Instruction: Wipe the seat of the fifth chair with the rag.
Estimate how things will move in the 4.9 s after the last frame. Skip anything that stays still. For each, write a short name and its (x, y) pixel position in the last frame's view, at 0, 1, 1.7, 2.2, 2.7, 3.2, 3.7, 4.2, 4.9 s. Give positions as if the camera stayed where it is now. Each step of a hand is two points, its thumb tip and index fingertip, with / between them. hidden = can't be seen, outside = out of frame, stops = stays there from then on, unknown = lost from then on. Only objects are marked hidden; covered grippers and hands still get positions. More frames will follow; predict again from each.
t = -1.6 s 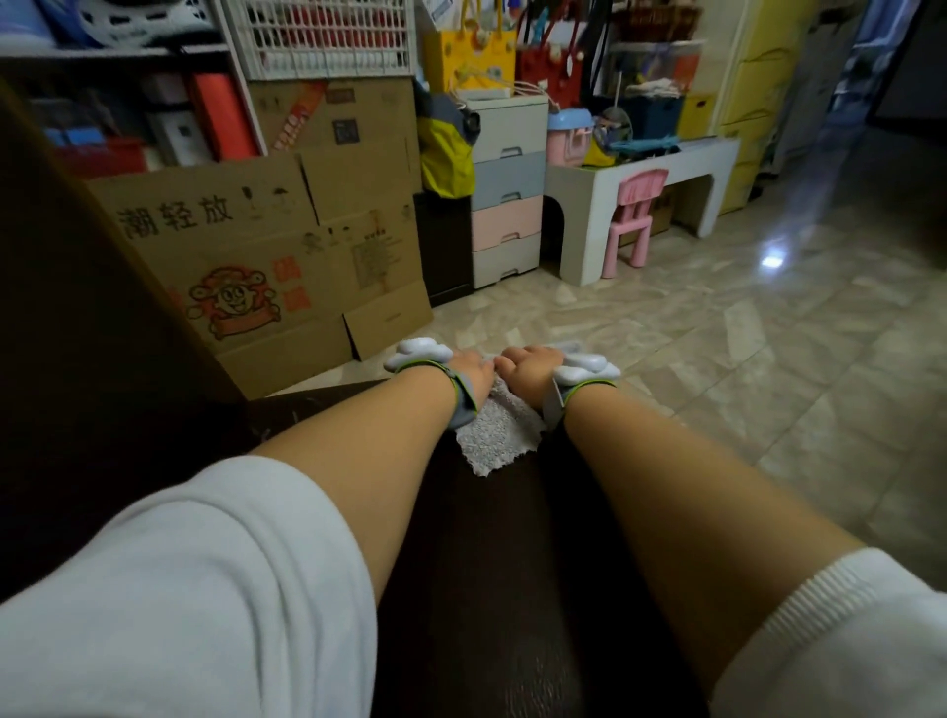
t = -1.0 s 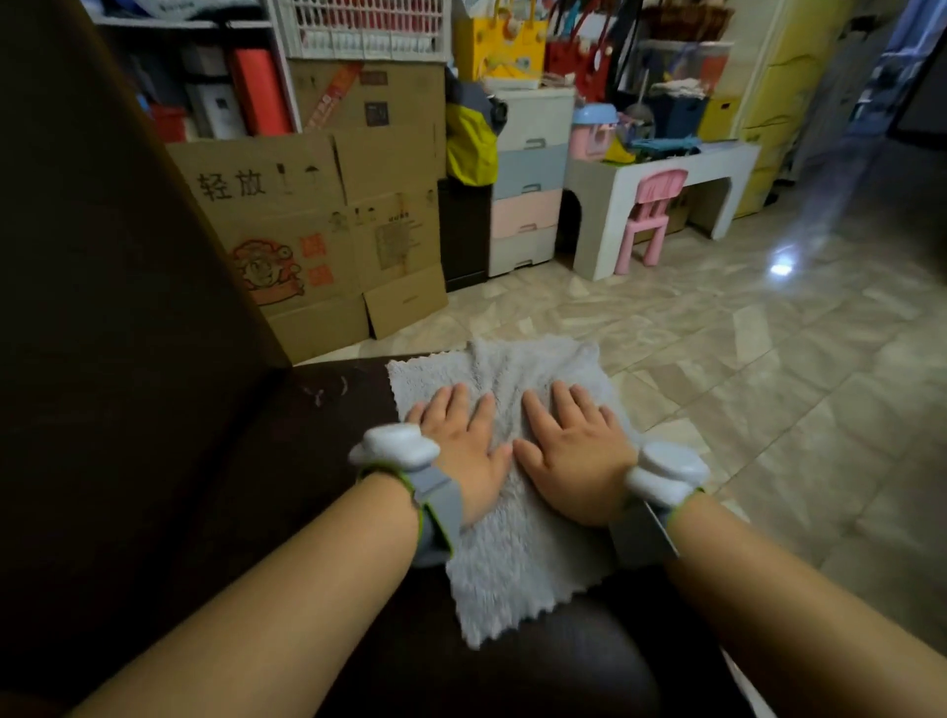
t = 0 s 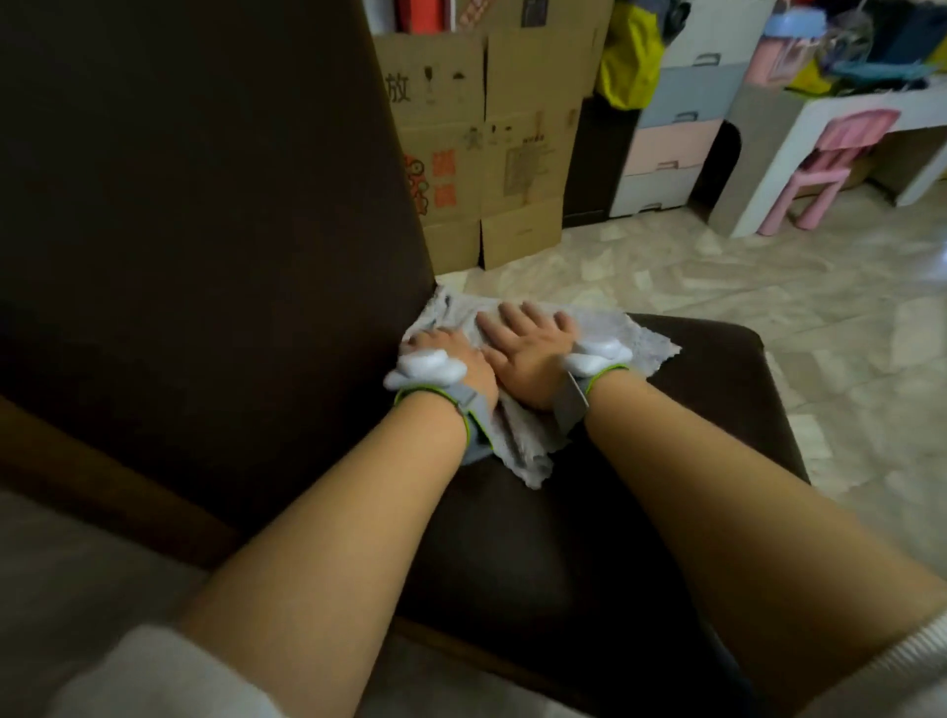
gray rag: (518, 370) (504, 351) (498, 439) (503, 431) (511, 359) (497, 398) (451, 502) (598, 551) (483, 494)
left hand: (469, 355)/(440, 337) (472, 319)/(457, 294) (457, 437)/(436, 378) (479, 393)/(448, 348) (495, 311)/(485, 310) (478, 377)/(451, 338) (396, 570)/(377, 487) (609, 621)/(573, 519) (385, 603)/(405, 465)
right hand: (480, 344)/(479, 311) (479, 304)/(481, 295) (468, 446)/(478, 394) (499, 400)/(492, 360) (511, 322)/(509, 300) (492, 383)/(490, 341) (406, 584)/(404, 498) (623, 679)/(603, 555) (370, 620)/(416, 465)

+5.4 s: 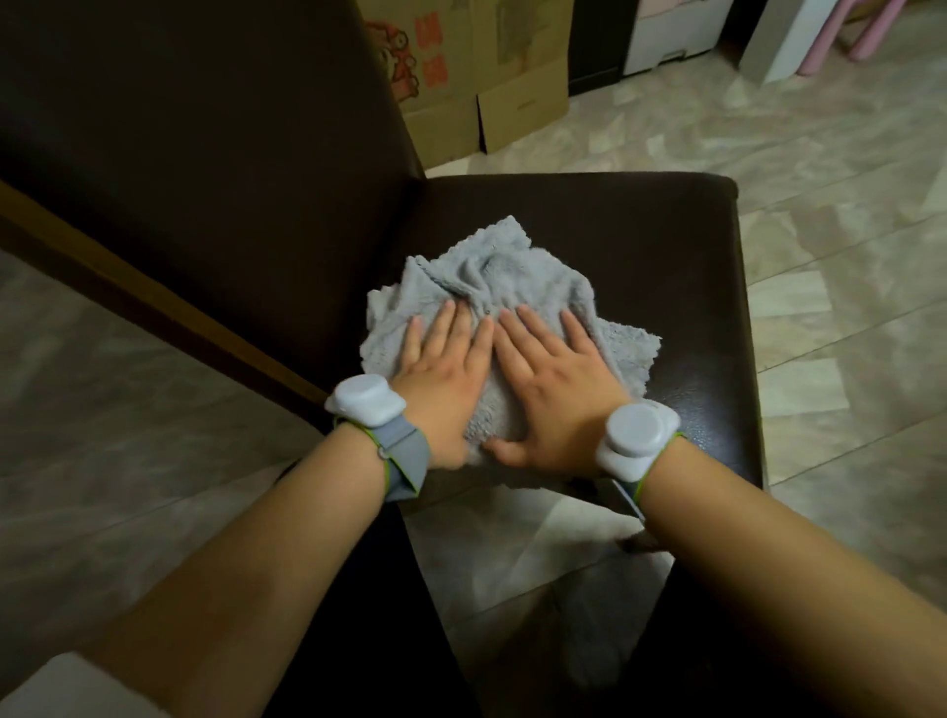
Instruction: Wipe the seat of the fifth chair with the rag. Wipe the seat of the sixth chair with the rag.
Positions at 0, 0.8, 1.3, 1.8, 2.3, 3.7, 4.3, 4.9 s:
gray rag: (503, 333) (644, 238) (648, 287) outside hidden hidden hidden outside
left hand: (483, 442)/(485, 310) (668, 178)/(653, 158) (660, 322)/(655, 263) outside/(880, 396) unknown
right hand: (487, 441)/(498, 322) (674, 179)/(674, 174) (681, 317)/(684, 289) outside unknown

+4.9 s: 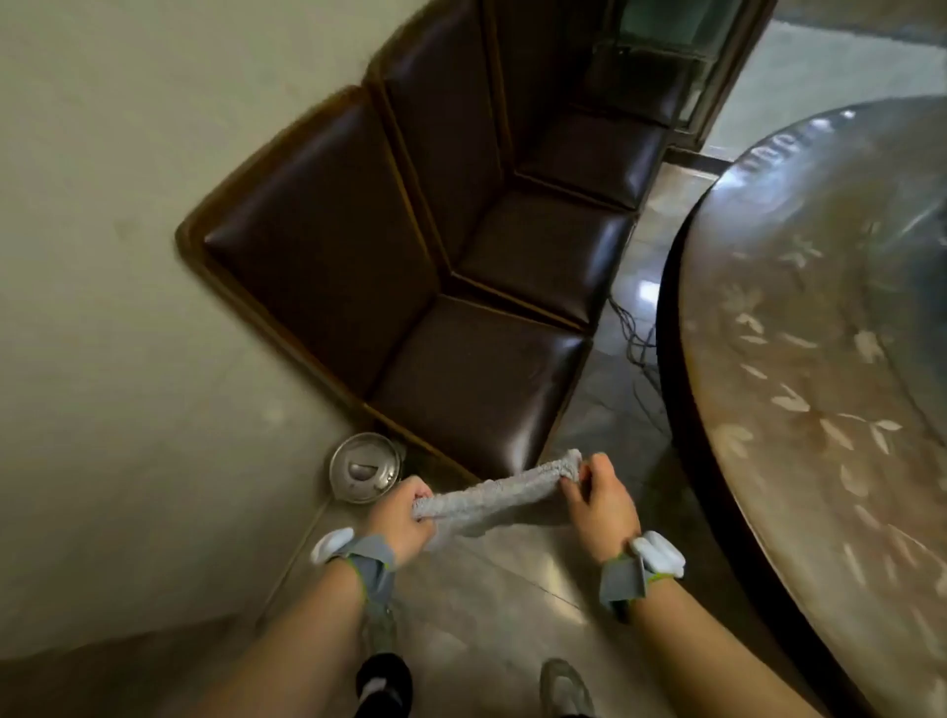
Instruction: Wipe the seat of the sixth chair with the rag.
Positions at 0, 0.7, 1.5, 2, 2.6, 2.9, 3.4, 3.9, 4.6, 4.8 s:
gray rag: (500, 496) (501, 406) (541, 333) (521, 369) (510, 409) (542, 362) (547, 363) (500, 423) (416, 384) (449, 385)
left hand: (423, 519)/(432, 506) (481, 447)/(496, 428) (539, 342)/(544, 320) (510, 391)/(523, 363) (504, 433)/(518, 402) (542, 377)/(550, 355) (550, 381)/(559, 360) (478, 465)/(491, 432) (401, 426)/(389, 386) (447, 419)/(450, 381)
right hand: (565, 476)/(585, 486) (488, 429)/(506, 418) (539, 334)/(546, 325) (515, 379)/(529, 361) (513, 412)/(534, 395) (552, 359)/(566, 353) (560, 370)/(573, 362) (485, 448)/(507, 427) (392, 408)/(393, 375) (441, 406)/(456, 372)

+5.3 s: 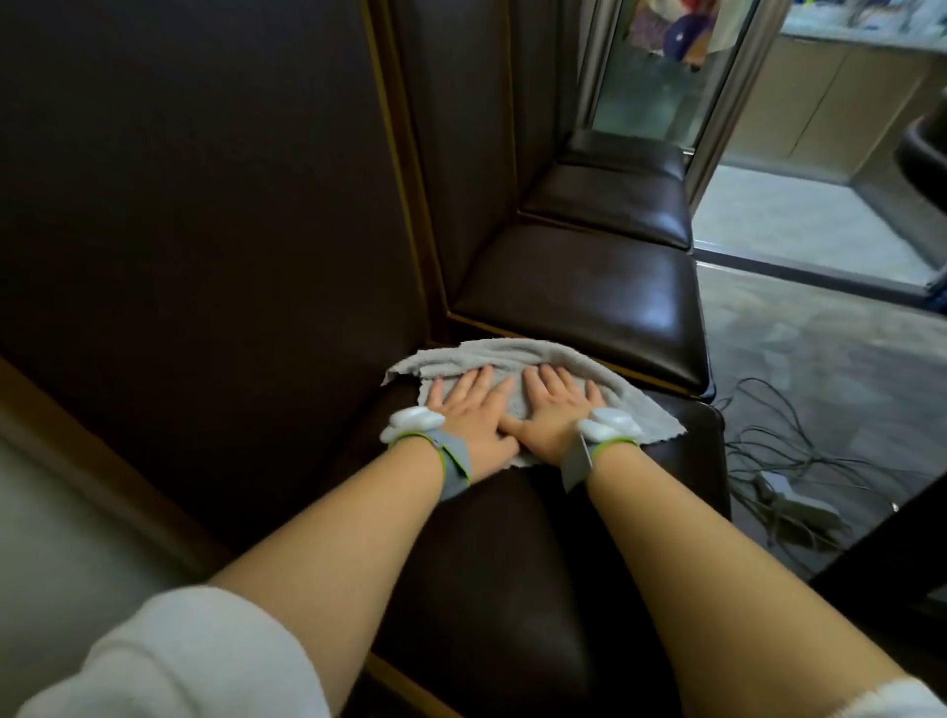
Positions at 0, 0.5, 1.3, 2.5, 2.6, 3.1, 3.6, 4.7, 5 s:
gray rag: (521, 392) (500, 360) (481, 479) (382, 531) (399, 539) (614, 664) (548, 507) (558, 419) (534, 451)
left hand: (507, 436)/(510, 371) (471, 362)/(474, 344) (449, 498)/(434, 437) (305, 594)/(293, 534) (304, 590)/(310, 538) (613, 708)/(578, 603) (529, 473)/(509, 416) (549, 382)/(554, 351) (517, 444)/(505, 400)
right hand: (494, 408)/(529, 363) (480, 369)/(484, 338) (448, 447)/(479, 435) (332, 544)/(344, 477) (378, 570)/(396, 486) outside/(620, 610) (542, 494)/(551, 425) (567, 388)/(578, 363) (531, 457)/(546, 407)

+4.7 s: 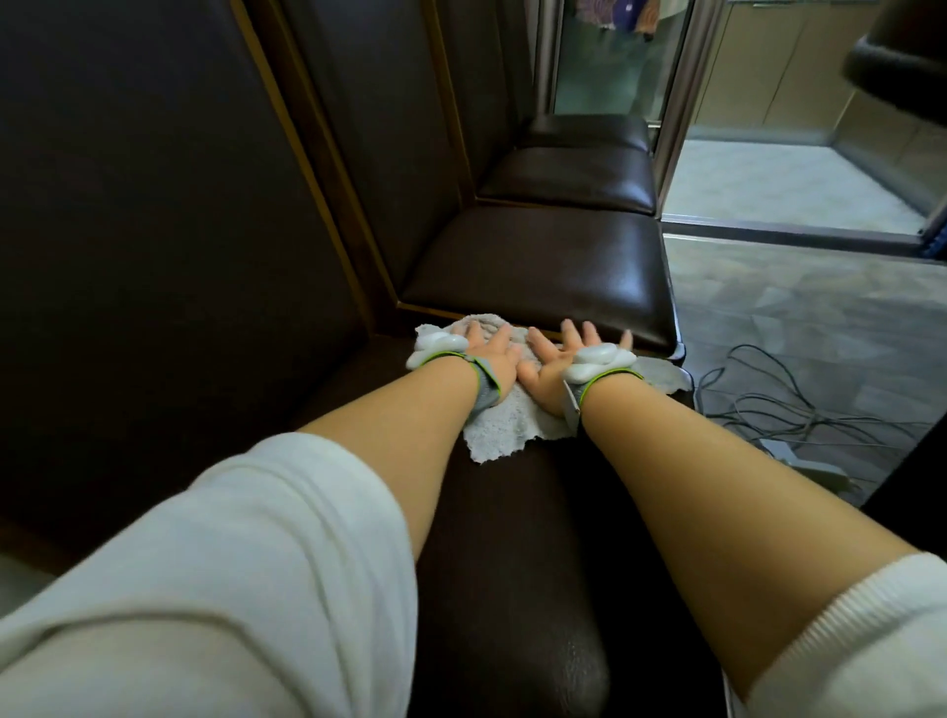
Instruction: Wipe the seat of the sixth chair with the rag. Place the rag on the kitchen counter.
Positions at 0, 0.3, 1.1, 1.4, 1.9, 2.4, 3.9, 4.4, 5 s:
gray rag: (515, 397) (480, 431) (392, 419) (403, 410) (332, 537) (566, 644) hidden hidden hidden
left hand: (500, 358)/(505, 326) (460, 424)/(449, 380) (360, 402)/(327, 377) (364, 399)/(327, 384) (315, 630)/(236, 542) outside/(519, 642) outside unknown
right hand: (518, 362)/(532, 337) (472, 436)/(492, 382) (338, 365)/(360, 342) (356, 363)/(366, 349) (265, 590)/(285, 497) outside/(567, 623) outside unknown

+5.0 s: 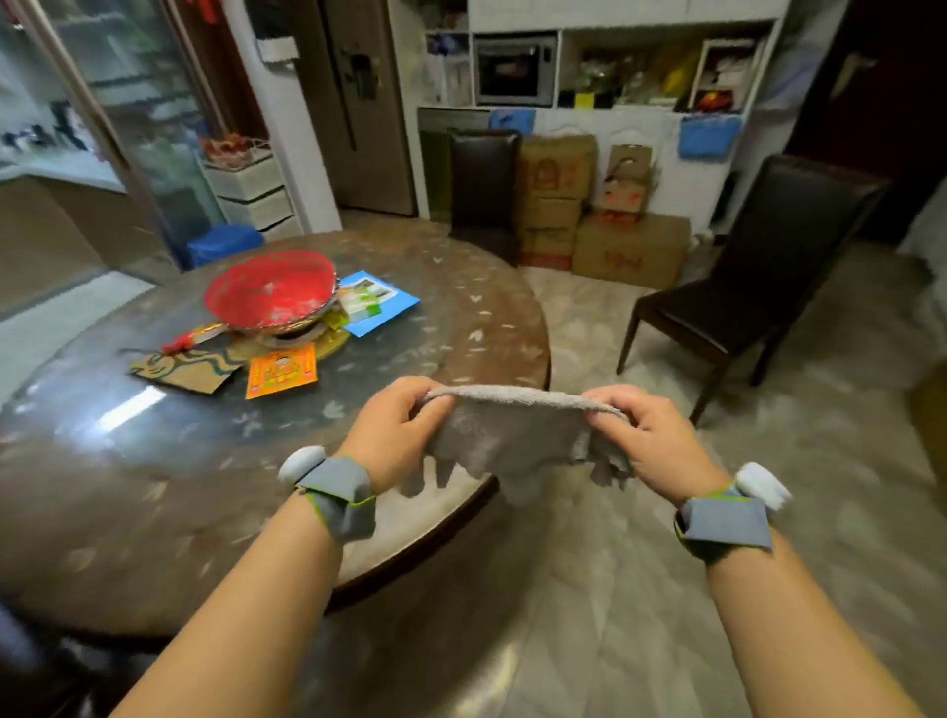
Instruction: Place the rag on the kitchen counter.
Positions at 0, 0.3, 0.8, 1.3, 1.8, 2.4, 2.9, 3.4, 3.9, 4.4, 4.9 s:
gray rag: (515, 432) (699, 359) (706, 281) (695, 174) (623, 142) (519, 114) (422, 116) (328, 140) (233, 146) (115, 164) outside
left hand: (449, 397)/(446, 415) (634, 311)/(637, 313) (635, 255)/(634, 260) (691, 159)/(681, 177) (609, 133)/(621, 134) (521, 107)/(512, 108) (427, 112)/(408, 106) (321, 134)/(309, 131) (236, 145)/(223, 139) (116, 164)/(110, 159) outside
right hand: (586, 413)/(578, 416) (765, 325)/(755, 328) (777, 238)/(764, 238) (715, 143)/(697, 155) (631, 133)/(627, 143) (512, 108)/(511, 112) (419, 115)/(410, 108) (320, 133)/(316, 139) (221, 140)/(217, 143) (118, 164)/(103, 163) (1, 173)/outside

